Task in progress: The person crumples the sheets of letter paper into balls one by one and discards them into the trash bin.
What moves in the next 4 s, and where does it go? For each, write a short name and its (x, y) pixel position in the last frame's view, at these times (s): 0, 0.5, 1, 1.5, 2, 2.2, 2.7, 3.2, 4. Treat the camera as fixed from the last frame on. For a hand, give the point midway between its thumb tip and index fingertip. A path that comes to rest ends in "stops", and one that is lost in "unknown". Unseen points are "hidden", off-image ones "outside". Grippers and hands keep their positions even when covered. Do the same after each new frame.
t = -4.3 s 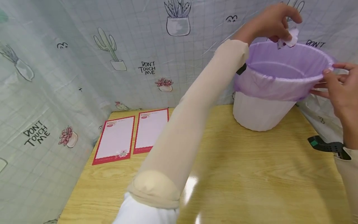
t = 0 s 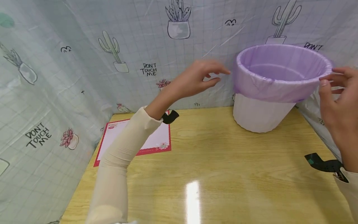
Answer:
left hand: (225, 76) (205, 87) (188, 105) (171, 120) (158, 130) (154, 131) (147, 132) (143, 130) (140, 129)
right hand: (331, 72) (307, 84) (272, 100) (243, 111) (230, 119) (224, 122) (204, 126) (188, 129) (170, 125)

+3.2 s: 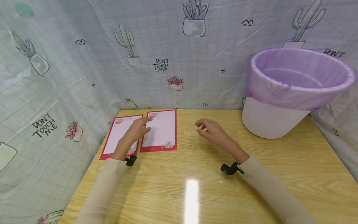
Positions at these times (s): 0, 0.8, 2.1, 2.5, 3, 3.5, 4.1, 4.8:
red-bordered letter paper: (160, 130) (160, 130) (166, 126) (165, 126) (167, 125) (167, 122) (173, 117) (181, 112)
left hand: (150, 125) (147, 124) (150, 126) (150, 126) (151, 125) (151, 126) (154, 121) (160, 117)
right hand: (195, 128) (178, 122) (174, 124) (174, 125) (175, 124) (176, 122) (181, 117) (188, 112)

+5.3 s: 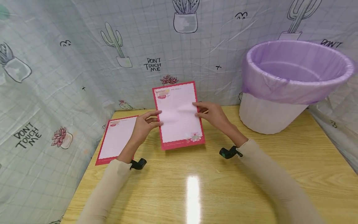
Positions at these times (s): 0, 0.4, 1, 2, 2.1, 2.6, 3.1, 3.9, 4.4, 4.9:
red-bordered letter paper: (178, 114) (186, 113) (196, 114) (197, 112) (198, 113) (201, 122) (201, 125) (202, 121) (216, 118) (212, 119)
left hand: (161, 117) (165, 116) (172, 111) (173, 111) (174, 111) (176, 110) (177, 111) (184, 116) (199, 123) (199, 120)
right hand: (193, 111) (203, 110) (216, 108) (219, 108) (219, 108) (222, 107) (215, 111) (216, 110) (219, 103) (215, 105)

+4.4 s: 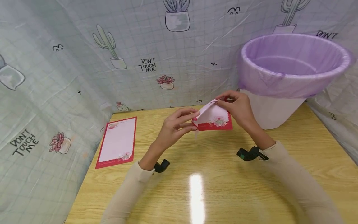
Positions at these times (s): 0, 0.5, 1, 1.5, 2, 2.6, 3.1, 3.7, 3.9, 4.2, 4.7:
red-bordered letter paper: (212, 116) (209, 117) (203, 112) (203, 120) (197, 121) (196, 120) (198, 117) (204, 120) (202, 121) (201, 120) (199, 117)
left hand: (195, 122) (195, 119) (194, 114) (197, 115) (194, 115) (193, 107) (191, 111) (197, 108) (196, 107) (196, 109) (189, 110)
right hand: (215, 101) (211, 103) (199, 111) (200, 110) (197, 115) (196, 113) (199, 114) (203, 108) (202, 110) stops

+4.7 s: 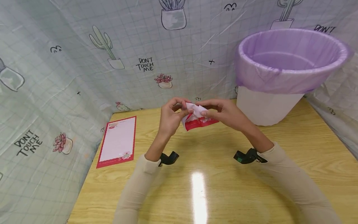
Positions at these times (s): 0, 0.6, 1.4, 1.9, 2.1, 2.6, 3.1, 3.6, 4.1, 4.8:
red-bordered letter paper: (197, 116) (192, 117) (192, 113) (192, 104) (190, 102) (187, 102) (191, 105) (199, 105) stops
left hand: (187, 109) (182, 108) (184, 106) (187, 107) (185, 105) (180, 98) (185, 100) (193, 108) (190, 101) (191, 102)
right hand: (198, 108) (197, 114) (196, 110) (200, 101) (200, 99) (192, 105) (190, 106) (198, 98) (195, 100) (195, 106)

